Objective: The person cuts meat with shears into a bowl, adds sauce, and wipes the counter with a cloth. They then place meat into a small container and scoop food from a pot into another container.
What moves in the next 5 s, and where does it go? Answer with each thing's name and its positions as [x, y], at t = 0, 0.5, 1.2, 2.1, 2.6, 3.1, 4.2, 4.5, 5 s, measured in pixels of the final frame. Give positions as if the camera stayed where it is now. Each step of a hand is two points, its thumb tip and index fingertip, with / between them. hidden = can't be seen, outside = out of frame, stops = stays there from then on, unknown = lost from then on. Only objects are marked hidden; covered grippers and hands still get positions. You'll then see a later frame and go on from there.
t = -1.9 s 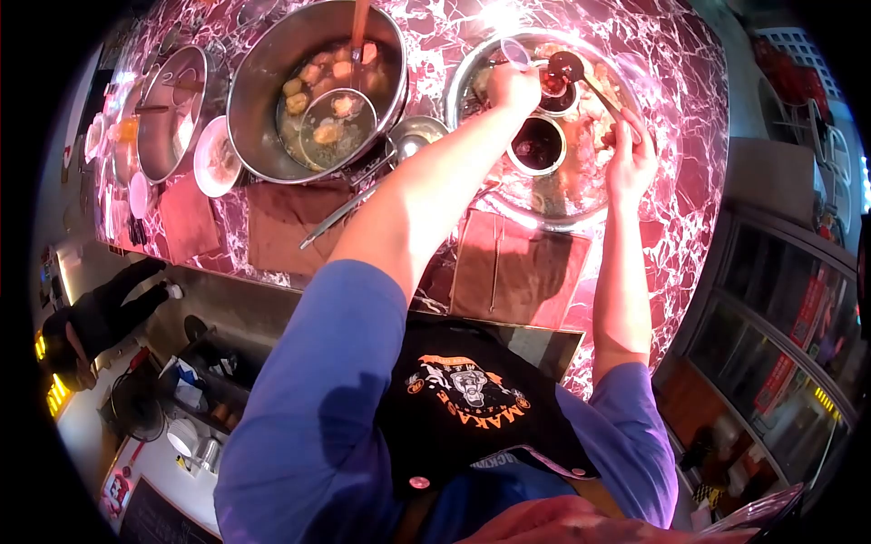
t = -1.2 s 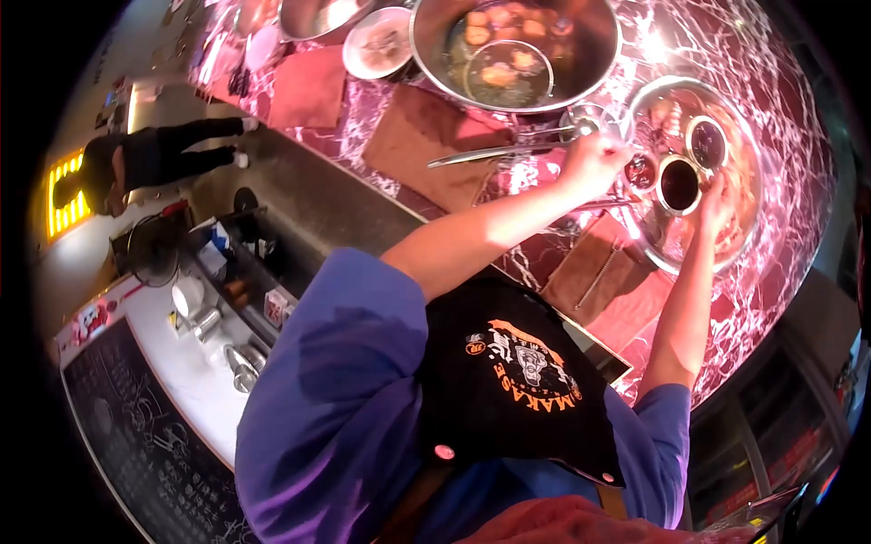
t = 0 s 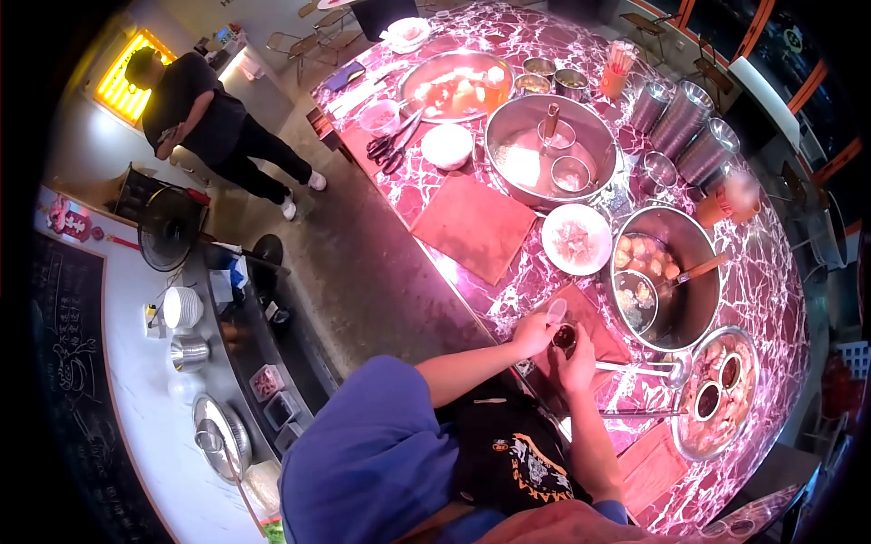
small clear sauce cup with hinged lid: [563, 336] [566, 341] [568, 338] [564, 333] [539, 305] [374, 158] [377, 71] stops
left hand: [559, 326]/[558, 318] [558, 347]/[572, 321] [561, 346]/[574, 321] [426, 337]/[427, 327] [301, 332]/[303, 335] [300, 249]/[302, 252] [335, 80]/[335, 72] [341, 83]/[343, 76] [343, 84]/[344, 76]
right hand: [558, 351]/[581, 323] [560, 350]/[578, 327] [571, 347]/[577, 329] [549, 347]/[564, 326] [515, 307]/[533, 284] [356, 159]/[361, 136] [362, 69]/[372, 61] [364, 67]/[373, 58] [385, 53]/[397, 47]

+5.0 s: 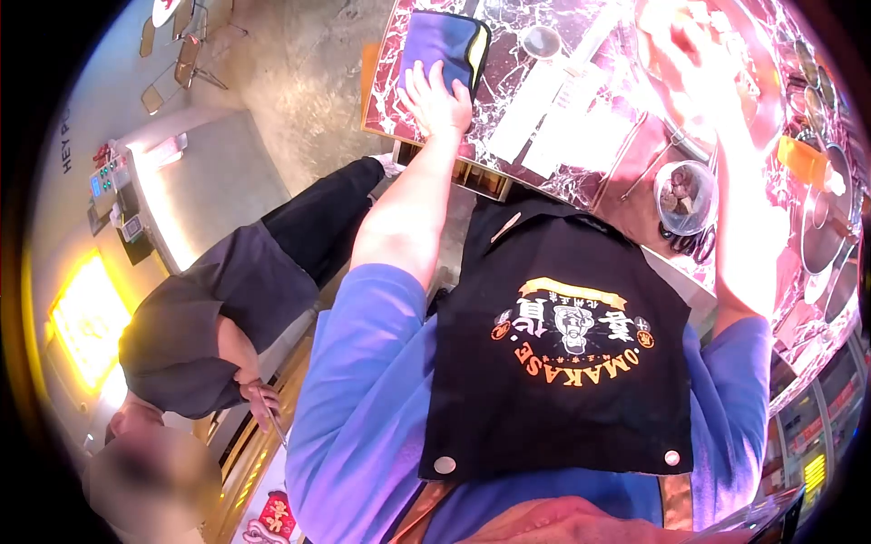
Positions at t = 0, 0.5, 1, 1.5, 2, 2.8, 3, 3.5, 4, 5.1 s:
right hand: [662, 48]/[672, 22] [590, 200]/[590, 196] [602, 193]/[597, 209] [604, 191]/[598, 209] [665, 14]/[668, 26] unknown

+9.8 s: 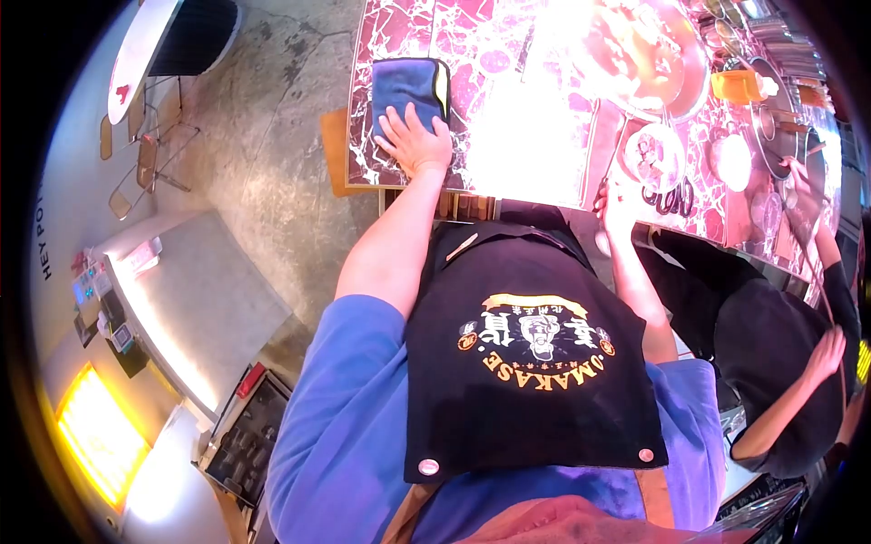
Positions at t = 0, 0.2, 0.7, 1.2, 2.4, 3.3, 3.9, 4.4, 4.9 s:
folded blue and yellow cloth: [411, 98] [411, 98] [411, 98] [411, 98] [385, 43] [424, 22] [422, 33] stops
left hand: [437, 119]/[407, 105] [436, 120]/[410, 103] [440, 119]/[412, 101] [447, 117]/[416, 98] [384, 57]/[372, 56] [445, 51]/[436, 34] [434, 207]/[432, 194] [444, 209]/[443, 203] [444, 203]/[438, 209]
right hand: [610, 181]/[602, 194] [610, 181]/[601, 195] [610, 181]/[602, 194] [609, 182]/[602, 193] [609, 181]/[601, 194] [610, 184]/[602, 197] [608, 187]/[598, 200] [679, 218]/[673, 221] [738, 193]/[735, 191]

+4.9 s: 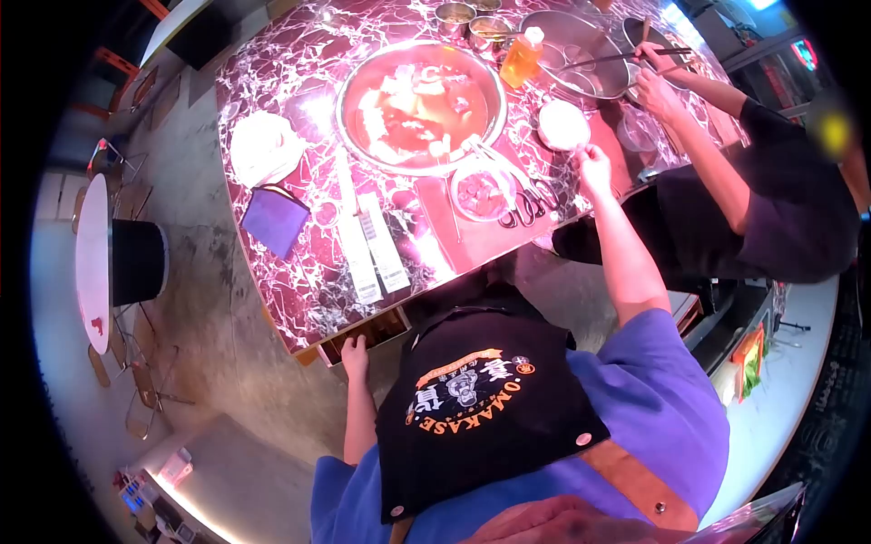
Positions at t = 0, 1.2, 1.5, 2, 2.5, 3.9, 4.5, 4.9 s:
round white plastic lid: [562, 125] [549, 124] [598, 102] [555, 125] [544, 128] [551, 147] [542, 149] [541, 148]
clear plastic tub of meat: [482, 189] [482, 189] [482, 189] [482, 189] [483, 191] [604, 167] [585, 143] [584, 133]
left hand: [362, 335]/[362, 341] [413, 342]/[417, 341] [410, 348]/[414, 348] [445, 250]/[446, 259] [462, 204]/[465, 211] [584, 165]/[582, 173] [585, 183]/[579, 191] [541, 223]/[539, 228]
right hand: [579, 148]/[577, 149] [577, 120]/[576, 115] [613, 115]/[610, 110] [581, 129]/[579, 127] [571, 135]/[571, 135] [634, 164]/[624, 161] [607, 158]/[607, 161] [611, 192]/[608, 194]

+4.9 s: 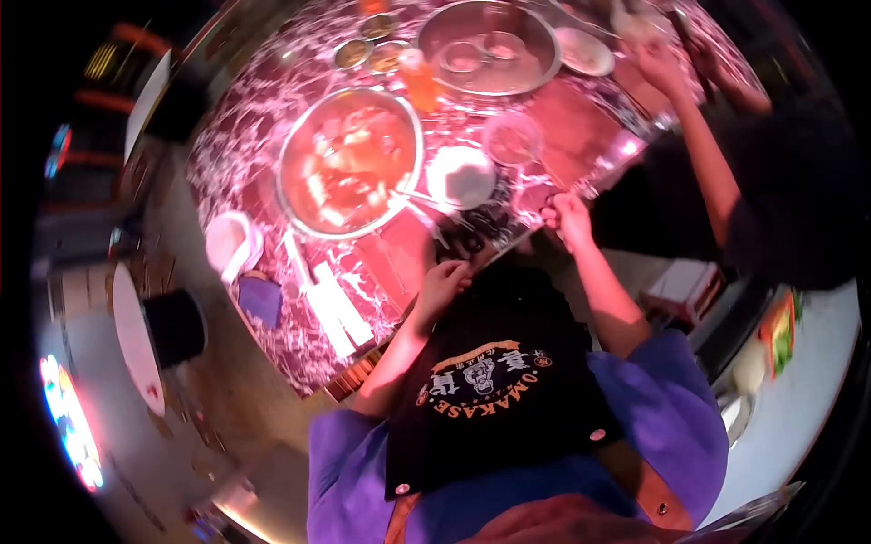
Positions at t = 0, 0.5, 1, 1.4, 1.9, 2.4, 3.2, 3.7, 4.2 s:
shallow translucent plastic insert tray: hidden hidden hidden hidden [637, 293] [510, 132] [510, 139] stops
metal strainer basket with wooden handle: [461, 57] [461, 57] [461, 57] [461, 57] [461, 57] [461, 57] [456, 62] [464, 75] [460, 73]
left hand: [467, 265]/[471, 267] [515, 331]/[512, 336] [524, 333]/[523, 336] [520, 345]/[519, 348] [462, 332]/[459, 335] [440, 388]/[441, 392] [467, 356]/[471, 357] stops
right hand: [556, 199]/[554, 202] [676, 448]/[674, 445] [652, 502]/[654, 503] [664, 509]/[662, 513] [632, 325]/[641, 309] [507, 162]/[509, 155] [470, 44]/[478, 47] [502, 62]/[499, 59] [485, 52]/[498, 64]

